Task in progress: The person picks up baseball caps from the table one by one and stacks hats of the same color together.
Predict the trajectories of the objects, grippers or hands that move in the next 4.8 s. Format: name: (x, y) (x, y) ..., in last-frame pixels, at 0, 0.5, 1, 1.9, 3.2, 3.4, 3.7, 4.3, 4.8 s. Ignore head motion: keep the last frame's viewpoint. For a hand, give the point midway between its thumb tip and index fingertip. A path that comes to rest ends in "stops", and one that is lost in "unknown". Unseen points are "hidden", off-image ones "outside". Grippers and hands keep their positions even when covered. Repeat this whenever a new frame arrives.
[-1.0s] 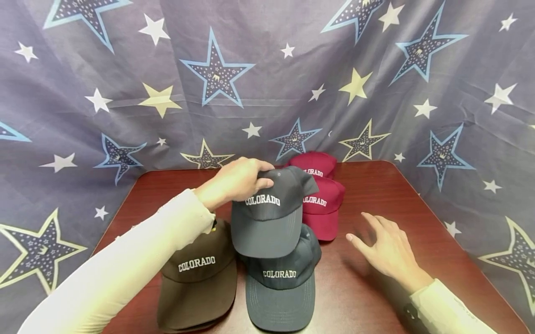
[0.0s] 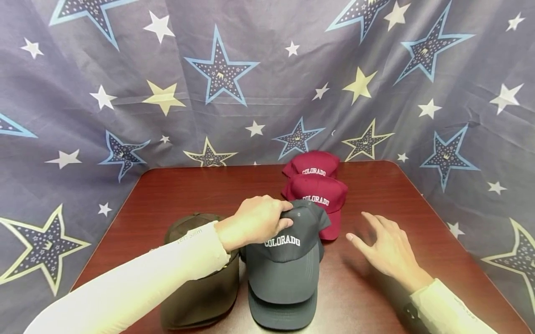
gray Colorado baseball cap: (284, 249) (286, 261) (284, 267) stops
left hand: (286, 217) (286, 229) (281, 236) (276, 238) (238, 204) (228, 204) (218, 203) (198, 202) (192, 202)
right hand: (347, 223) (347, 224) (345, 224) (340, 223) (325, 198) (319, 191) (313, 185) (307, 183) (301, 185)

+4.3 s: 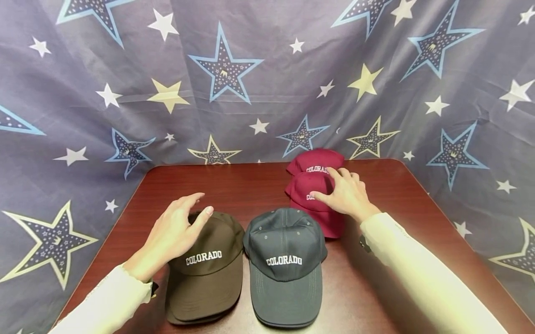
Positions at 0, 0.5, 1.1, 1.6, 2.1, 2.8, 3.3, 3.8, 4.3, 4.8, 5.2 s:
red Colorado baseball cap: (317, 203) (317, 202) (317, 203) (321, 204) (330, 204) (354, 208) (365, 227) (368, 247) (368, 262) (370, 266) (370, 267)
left hand: (203, 200) (196, 200) (187, 202) (184, 203) stops
right hand: (311, 181) (305, 183) (307, 188) (310, 187) (321, 185) (345, 187) (356, 205) (356, 222) (355, 236) stops

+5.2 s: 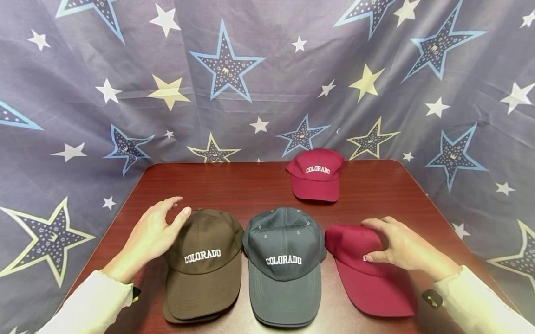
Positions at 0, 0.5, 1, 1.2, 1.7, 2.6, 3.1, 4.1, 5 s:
red Colorado baseball cap: (316, 174) (316, 174) (316, 174) (316, 174) (316, 174) (316, 174) (311, 175) (313, 184) (316, 187)
left hand: (181, 202) (179, 204) (174, 208) (171, 208) stops
right hand: (354, 239) (347, 219) (331, 186) (327, 176) (319, 164) (308, 165) (304, 165) (312, 177) (318, 170)

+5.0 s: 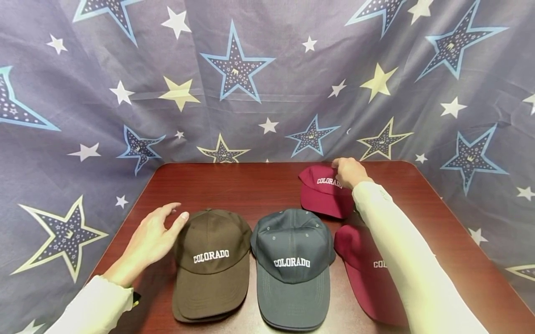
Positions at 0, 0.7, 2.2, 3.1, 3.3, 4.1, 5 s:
red Colorado baseball cap: (327, 189) (330, 182) (366, 198) (390, 235) (391, 240) (383, 253) (386, 260)
right hand: (328, 171) (331, 161) (368, 171) (391, 204) (391, 208) (389, 223) (394, 224)

